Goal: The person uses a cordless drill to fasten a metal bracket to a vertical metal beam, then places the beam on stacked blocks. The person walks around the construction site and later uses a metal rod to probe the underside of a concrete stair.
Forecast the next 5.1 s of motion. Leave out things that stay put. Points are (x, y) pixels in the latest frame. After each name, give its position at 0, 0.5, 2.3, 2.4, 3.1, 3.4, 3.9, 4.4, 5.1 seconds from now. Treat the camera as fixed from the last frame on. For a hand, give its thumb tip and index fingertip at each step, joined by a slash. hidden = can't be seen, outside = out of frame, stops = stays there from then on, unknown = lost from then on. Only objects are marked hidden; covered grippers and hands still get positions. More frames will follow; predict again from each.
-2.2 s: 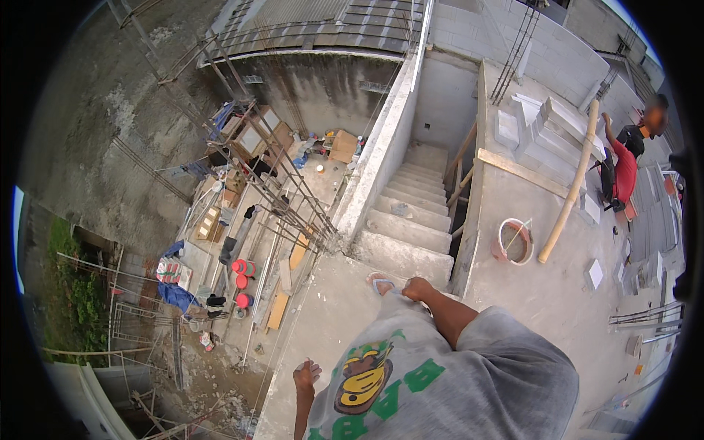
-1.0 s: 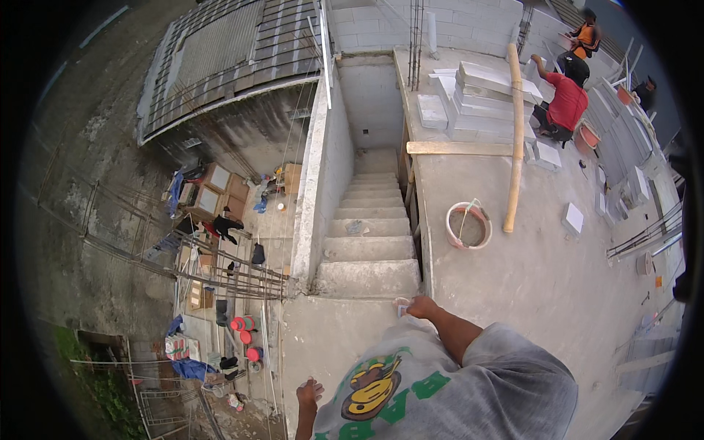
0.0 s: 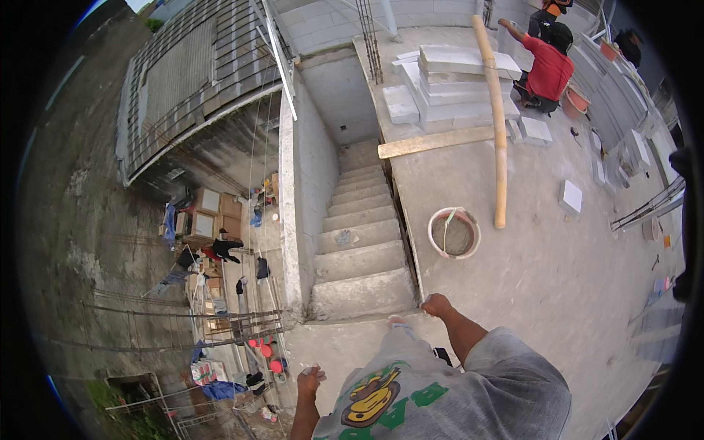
left hand: (316, 365)/(319, 370) (322, 369)/(323, 372) (331, 385)/(334, 383) (332, 386)/(335, 384) (333, 383)/(336, 381) (329, 380)/(331, 379) (324, 378)/(327, 377) stops

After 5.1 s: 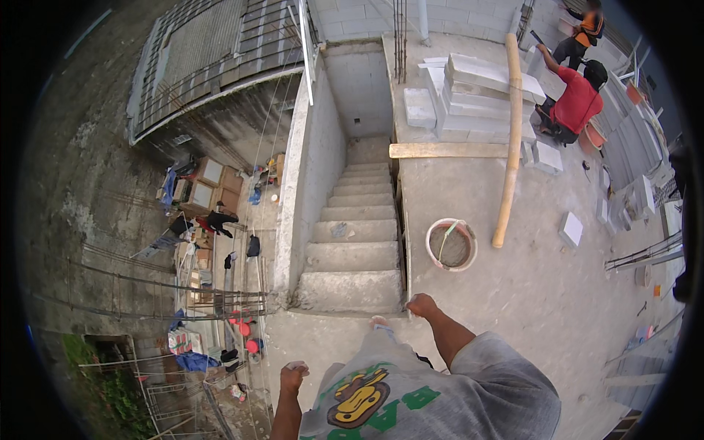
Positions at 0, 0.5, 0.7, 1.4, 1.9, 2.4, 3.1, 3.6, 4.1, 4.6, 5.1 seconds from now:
left hand: (304, 368)/(304, 364) (304, 366)/(304, 363) (303, 367)/(303, 365) (304, 374)/(306, 372) (331, 401)/(333, 402) (356, 425)/(358, 424) outside/(404, 438) outside outside outside outside
right hand: (409, 306)/(413, 307) (408, 304)/(413, 305) (407, 304)/(412, 305) (402, 299)/(409, 300) (365, 288)/(369, 286) (326, 345)/(330, 341) (292, 424)/(291, 418) outside outside outside outside

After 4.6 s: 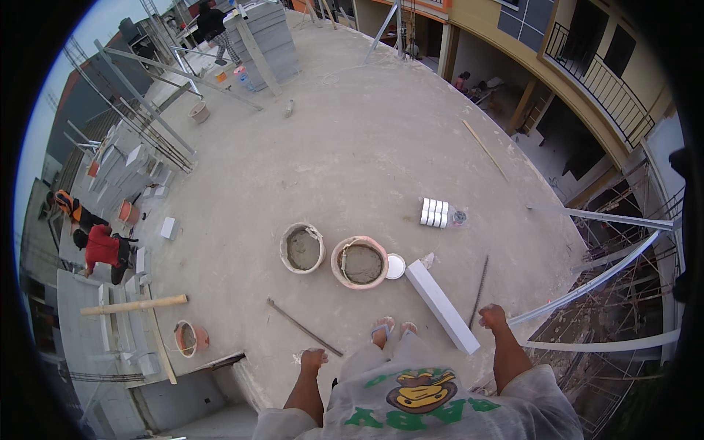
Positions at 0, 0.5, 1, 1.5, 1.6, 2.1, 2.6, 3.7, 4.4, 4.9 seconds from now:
left hand: (323, 350)/(324, 351) (344, 347)/(344, 348) (323, 395)/(327, 395) (362, 432)/(366, 431) (365, 430)/(371, 428) outside outside outside outside (224, 427)/(228, 428)
right hand: (480, 311)/(482, 315) (449, 321)/(452, 326) (397, 267)/(402, 267) (288, 346)/(292, 341) (287, 356)/(290, 351) (236, 376)/(239, 370) (231, 412)/(231, 406) (208, 436)/(213, 434) (195, 416)/(200, 413) (205, 404)/(208, 402)

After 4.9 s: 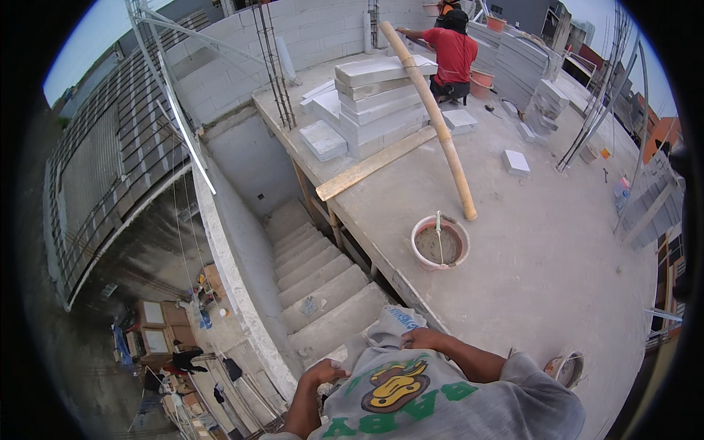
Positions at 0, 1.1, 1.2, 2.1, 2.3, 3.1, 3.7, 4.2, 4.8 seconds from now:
left hand: (347, 374)/(345, 376) (348, 350)/(346, 353) (347, 344)/(345, 346) (316, 331)/(317, 334) (321, 332)/(320, 336) (325, 319)/(323, 327) (321, 323)/(319, 331) (325, 321)/(323, 329) (328, 324)/(327, 332)
right hand: (401, 350)/(400, 347) (394, 312)/(394, 311) (393, 306)/(393, 304) (343, 293)/(342, 293) (346, 293)/(344, 297) (354, 286)/(353, 291) (352, 291)/(352, 295) (355, 288)/(354, 290) (347, 282)/(347, 283)

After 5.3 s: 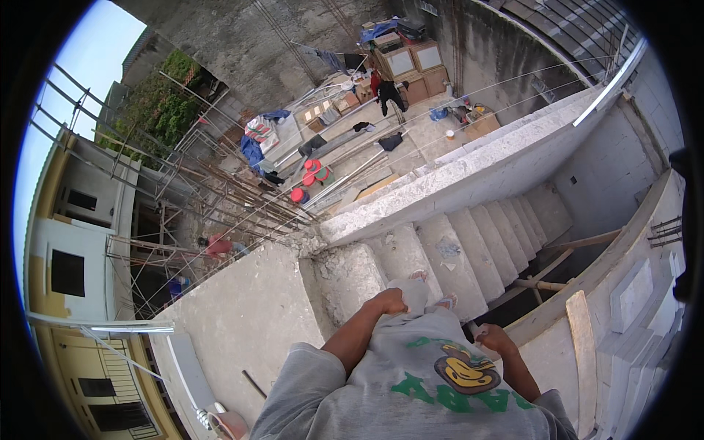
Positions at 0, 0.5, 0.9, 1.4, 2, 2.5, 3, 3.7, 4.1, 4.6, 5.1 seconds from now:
small concrete chunk: hidden hidden hidden hidden hidden hidden hidden hidden (329, 262) (327, 259) (348, 276)
left hand: (407, 312)/(398, 304) (394, 321)/(386, 319) (390, 306)/(382, 308) (381, 294)/(375, 298) (340, 254)/(337, 266) (331, 253)/(326, 258) (334, 263)/(332, 264) (345, 267)/(336, 264) (338, 263)/(334, 260) (337, 262)/(333, 259) (353, 271)/(347, 276)
right hand: (478, 338)/(480, 335) (492, 301)/(492, 300) (499, 316)/(499, 314) (530, 265)/(530, 261) (501, 317)/(507, 316) (477, 291)/(479, 290) (481, 290)/(485, 289) (494, 283)/(497, 279) (496, 278)/(500, 274) (491, 283)/(494, 279) (491, 294)/(495, 290)

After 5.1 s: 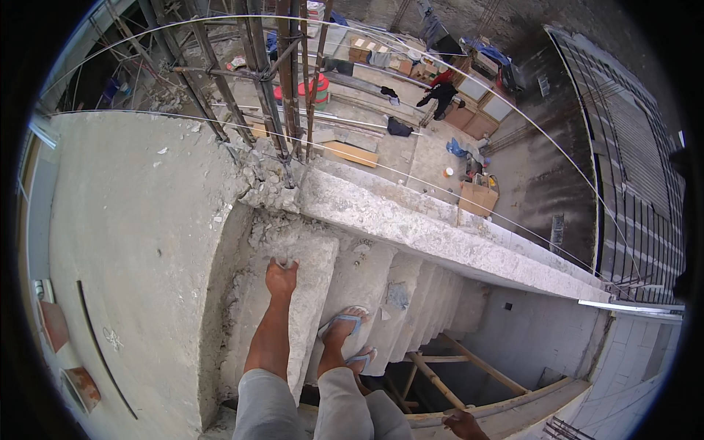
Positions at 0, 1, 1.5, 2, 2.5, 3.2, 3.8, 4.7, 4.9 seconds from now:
small concrete chunk: (284, 263) outside outside outside outside outside outside hidden hidden
left hand: (295, 263)/(283, 262) (368, 319)/(355, 318) (487, 269)/(470, 265) (427, 374)/(417, 360) (479, 327)/(465, 319) (456, 292)/(447, 285) (449, 258)/(439, 252) (501, 312)/(492, 306) (484, 334)/(477, 325)
right hand: (444, 420)/(447, 414) outside outside outside outside outside outside outside outside

